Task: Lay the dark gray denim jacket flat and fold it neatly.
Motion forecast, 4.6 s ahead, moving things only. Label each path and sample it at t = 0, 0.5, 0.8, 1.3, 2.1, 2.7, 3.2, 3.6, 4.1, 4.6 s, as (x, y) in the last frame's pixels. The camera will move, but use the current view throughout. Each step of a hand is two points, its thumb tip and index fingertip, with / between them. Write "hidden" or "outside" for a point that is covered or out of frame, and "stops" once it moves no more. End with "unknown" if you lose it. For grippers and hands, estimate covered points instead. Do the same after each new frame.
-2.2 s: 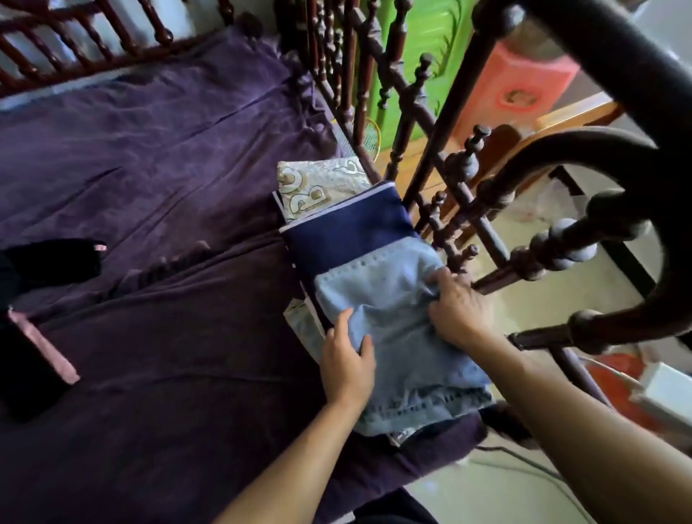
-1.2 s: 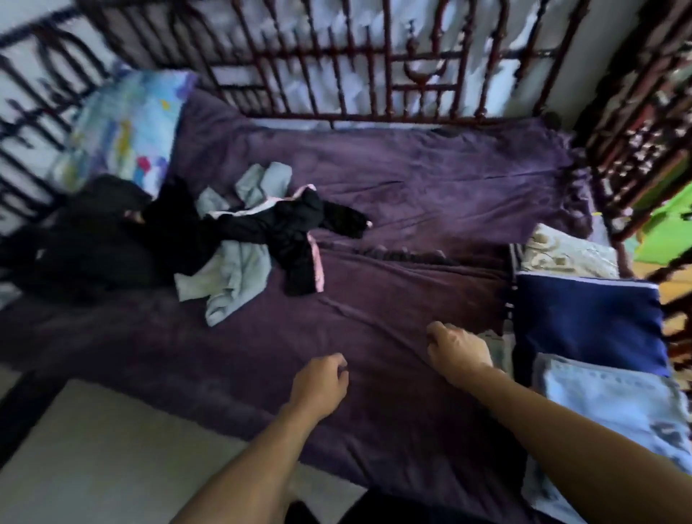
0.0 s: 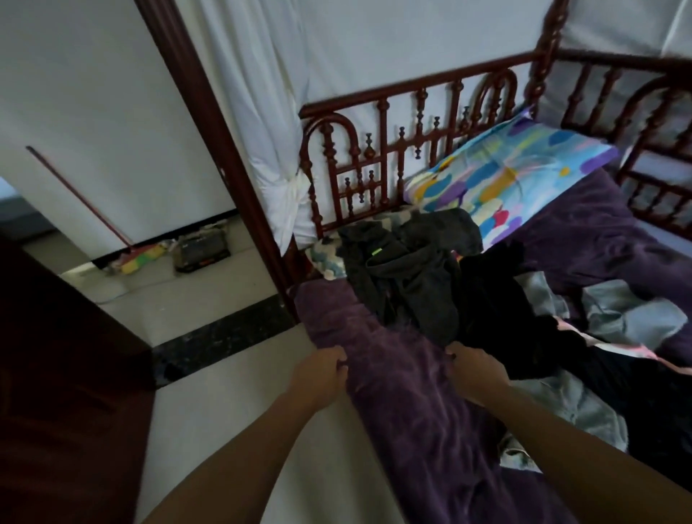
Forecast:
dark gray denim jacket: (409, 270) (409, 270) (409, 270) (403, 265) (393, 279) (397, 291) (496, 467) (492, 366) (515, 344) (653, 288)
left hand: (344, 361)/(346, 359) (314, 285)/(316, 286) (327, 276)/(330, 276) (372, 267)/(369, 261) (349, 283)/(353, 279) (344, 165)/(376, 184) (475, 321)/(475, 318) (594, 106)/(620, 64) (452, 214)/(509, 89) (528, 33)/(526, 43)
right hand: (445, 362)/(445, 355) (397, 303)/(404, 296) (400, 279)/(407, 276) (408, 275)/(414, 277) (380, 327)/(383, 339) (509, 128)/(509, 153) outside (534, 465)/(556, 410) outside unknown

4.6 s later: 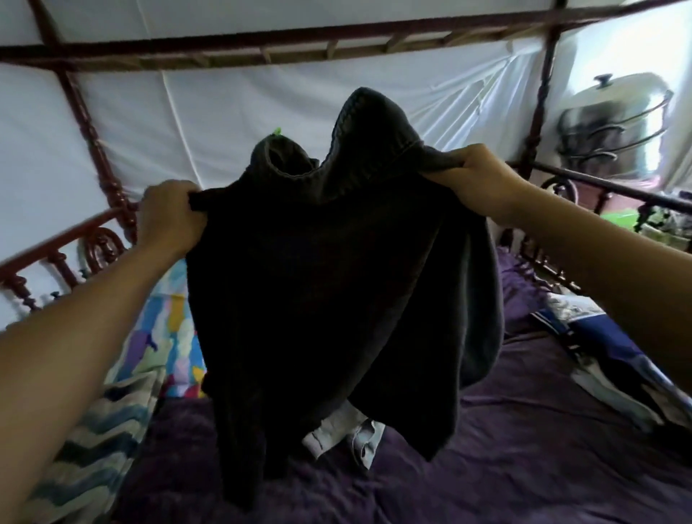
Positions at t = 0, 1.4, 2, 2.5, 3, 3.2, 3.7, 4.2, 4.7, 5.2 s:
dark gray denim jacket: (341, 292) (526, 406) (513, 410) (479, 391) (482, 397) (476, 393) (476, 396) (482, 397) (481, 403) (487, 412)
left hand: (202, 209)/(197, 213) (519, 312)/(516, 309) (429, 418)/(399, 405) (392, 351)/(387, 352) (392, 379)/(383, 390) (369, 340)/(364, 347) (379, 370)/(368, 372) (414, 481)/(411, 492) (395, 514)/(383, 511) outside/(458, 508)
right hand: (415, 172)/(421, 183) (630, 407)/(635, 424) (503, 390)/(486, 369) (474, 344)/(475, 344) (477, 369)/(472, 353) (480, 369)/(478, 350) (484, 362)/(483, 344) (511, 437)/(506, 421) (540, 447)/(538, 431) (564, 504)/(562, 502)

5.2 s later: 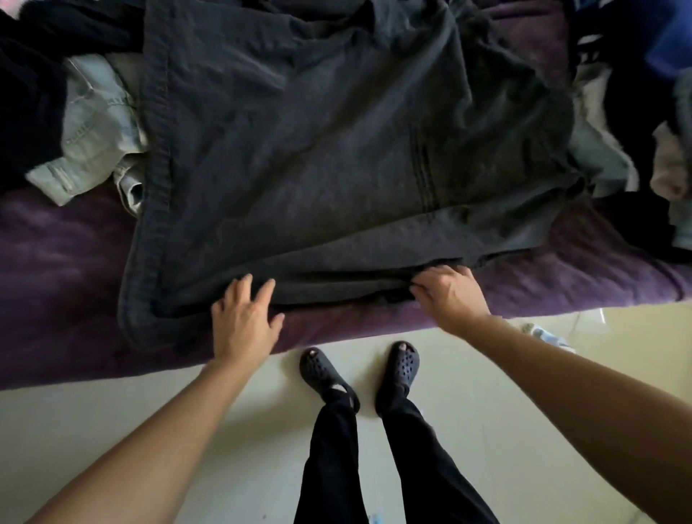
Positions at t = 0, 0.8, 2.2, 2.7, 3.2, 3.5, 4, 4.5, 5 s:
dark gray denim jacket: (341, 157) (352, 166) (360, 143) (348, 153) (337, 155) (336, 157) (342, 149) (368, 128) (364, 144)
left hand: (278, 318)/(266, 284) (302, 309)/(289, 304) (205, 245)/(166, 205) (177, 324)/(183, 316) (230, 230)/(219, 210) (175, 284)/(181, 277) (266, 210)/(261, 198) (307, 125)/(290, 91) (310, 139)/(299, 105)
right hand: (412, 290)/(414, 284) (422, 194)/(420, 184) (455, 209)/(459, 217) (446, 266)/(439, 262) (467, 283)/(466, 276) (447, 289)/(450, 273) (446, 205)/(439, 202) outside outside

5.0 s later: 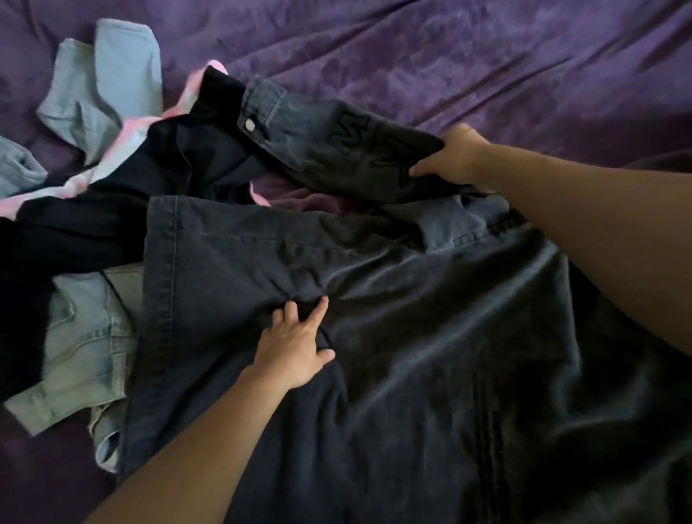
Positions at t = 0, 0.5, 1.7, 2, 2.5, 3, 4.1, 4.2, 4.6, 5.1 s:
dark gray denim jacket: (405, 362) (409, 406) (404, 432) (380, 503) outside outside outside outside outside outside
left hand: (333, 349)/(324, 295) (288, 191)/(258, 211) (261, 283)/(257, 242) (219, 347)/(211, 336) outside outside outside outside outside outside
right hand: (408, 170)/(436, 154) (438, 399)/(385, 368) (502, 307)/(524, 274) (539, 380)/(574, 369) outside outside outside outside outside outside

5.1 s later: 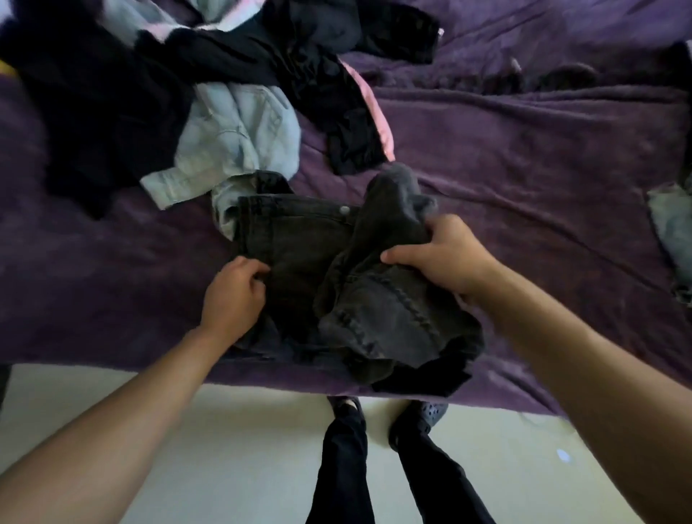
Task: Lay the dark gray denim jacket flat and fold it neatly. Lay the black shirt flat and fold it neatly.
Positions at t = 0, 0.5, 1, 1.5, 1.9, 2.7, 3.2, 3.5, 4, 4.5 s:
dark gray denim jacket: (351, 292) (287, 293) (306, 286) (326, 286) (594, 289) outside outside outside outside hidden
left hand: (252, 281)/(265, 268) (224, 245)/(218, 238) (264, 280)/(233, 246) (282, 267)/(247, 235) (529, 248)/(482, 190) outside outside outside outside (373, 497)/(346, 447)
right hand: (381, 256)/(398, 249) (307, 241)/(301, 224) (304, 274)/(324, 245) (364, 276)/(406, 256) (690, 298)/outside outside outside outside outside (600, 288)/(598, 288)

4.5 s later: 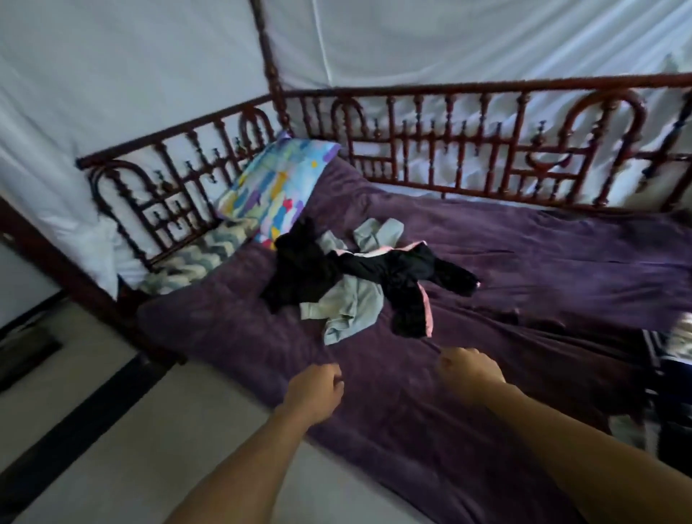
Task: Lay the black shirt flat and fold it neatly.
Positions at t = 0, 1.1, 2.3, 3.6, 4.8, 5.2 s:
black shirt: (299, 268) (299, 268) (250, 235) (252, 218) (342, 327) (423, 352)
left hand: (343, 378)/(342, 373) (234, 305)/(236, 308) (176, 185)/(183, 188) (105, 113)/(112, 115) (345, 179)/(352, 182) (496, 242)/(497, 244)
right hand: (439, 365)/(445, 371) (299, 300)/(303, 292) (199, 180)/(195, 171) (282, 151)/(280, 154) (361, 317)/(362, 328) (523, 419)/(528, 451)

